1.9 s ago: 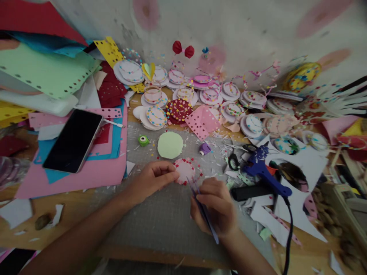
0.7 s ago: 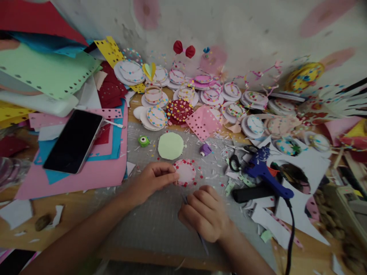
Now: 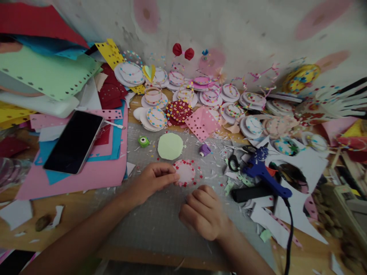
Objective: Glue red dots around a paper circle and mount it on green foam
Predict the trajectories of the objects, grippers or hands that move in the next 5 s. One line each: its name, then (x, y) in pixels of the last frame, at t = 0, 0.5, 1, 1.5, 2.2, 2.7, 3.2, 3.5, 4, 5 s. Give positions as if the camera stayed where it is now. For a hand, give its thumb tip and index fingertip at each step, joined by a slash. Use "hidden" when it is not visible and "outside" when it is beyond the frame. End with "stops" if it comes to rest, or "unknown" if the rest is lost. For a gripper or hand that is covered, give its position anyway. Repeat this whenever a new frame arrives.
purple tweezers: (201, 235) (204, 230) (214, 204) hidden outside outside outside outside outside (257, 274)
left hand: (181, 175)/(175, 185) (180, 173)/(175, 183) (170, 159)/(171, 178) outside/(194, 255) outside (94, 205)/(96, 225) (127, 222)/(137, 223) (159, 241)/(178, 256) (160, 212)/(174, 225) (122, 212)/(125, 201)
right hand: (183, 205)/(180, 213) (186, 205)/(184, 215) (204, 185)/(209, 190) unknown

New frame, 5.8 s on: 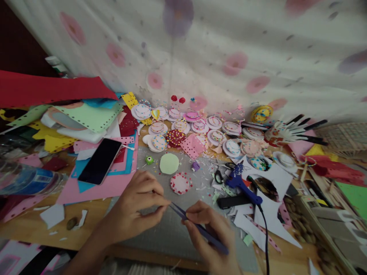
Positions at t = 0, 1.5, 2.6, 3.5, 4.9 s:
pink paper circle with red dots: (180, 183) (180, 183) (188, 185) (172, 160) (190, 196)
green foam circle: (169, 163) (169, 163) (169, 163) (169, 163) (182, 193)
purple tweezers: (199, 228) (226, 221) (216, 216) (216, 215) hidden
left hand: (163, 202)/(172, 207) (133, 181)/(130, 194) (186, 196)/(191, 174) (172, 172)/(170, 149) (183, 206)/(178, 174)
right hand: (188, 225)/(189, 227) (215, 212)/(217, 209) (211, 207)/(210, 207) (210, 206)/(210, 206) (196, 199)/(197, 184)

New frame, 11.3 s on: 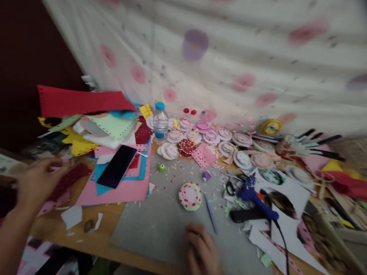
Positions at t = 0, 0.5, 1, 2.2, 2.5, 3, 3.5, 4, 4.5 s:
pink paper circle with red dots: (190, 196) (190, 193) (217, 198) (194, 169) stops
left hand: (68, 163)/(65, 164) (142, 205)/(138, 205) (184, 190)/(184, 190) (175, 203)/(173, 202) (194, 197)/(196, 196) (190, 210)/(197, 197) (189, 207)/(194, 197) (191, 210)/(194, 203) (190, 203)/(192, 203)
right hand: (193, 243)/(184, 237) (189, 204)/(197, 186) (219, 207)/(233, 193) (196, 177)/(205, 162) (232, 211)/(231, 202) (217, 227)/(211, 222) (218, 227)/(210, 222) (205, 229)/(197, 210) (244, 228)/(239, 213)

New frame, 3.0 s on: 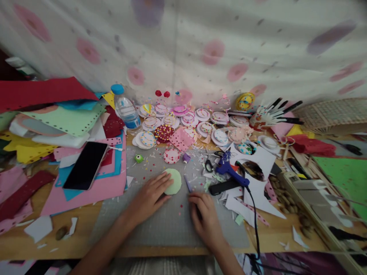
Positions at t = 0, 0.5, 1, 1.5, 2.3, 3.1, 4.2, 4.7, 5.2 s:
green foam circle: (172, 182) (171, 190) (170, 189) (171, 189) (174, 186) stops
blue hot glue gun: (231, 172) (231, 172) (231, 172) (231, 172) (237, 168) (210, 172) (206, 181) (214, 163) (206, 164)
left hand: (169, 196)/(175, 182) (168, 193)/(172, 183) (169, 196)/(173, 188) (168, 189)/(170, 190) (174, 185)/(178, 181) (162, 177)/(161, 176) (162, 185)/(167, 192) (164, 181)/(168, 181) (169, 184)/(169, 181)
right hand: (195, 205)/(188, 203) (195, 205)/(188, 203) (184, 210)/(174, 195) (217, 201)/(212, 189) (238, 176)/(239, 164) (204, 187)/(197, 188) (200, 193)/(195, 199) (201, 172)/(198, 174) (197, 174)/(193, 174)

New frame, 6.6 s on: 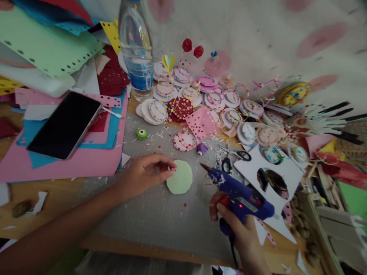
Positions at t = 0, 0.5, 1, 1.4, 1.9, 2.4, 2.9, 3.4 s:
blue hot glue gun: (240, 196) (224, 199) (225, 198) (242, 208) (237, 214) (214, 199) (212, 198) (217, 199)
small pink bead-like piece: (173, 169) (160, 189) (143, 215) (155, 192) (167, 168) (163, 182) (158, 197) (152, 213)
left hand: (172, 173)/(175, 168) (170, 170)/(169, 167) (166, 162)/(169, 164) (163, 235)/(173, 227) (165, 170)/(166, 173) (163, 180)/(172, 178) (162, 172)/(165, 170) (153, 204)/(159, 188)
right hand: (217, 201)/(215, 207) (208, 205)/(207, 215) (207, 203)/(207, 207) (219, 212)/(218, 217) (219, 219)/(217, 223) (201, 205)/(205, 216) (199, 208)/(204, 218) (204, 207)/(207, 217)

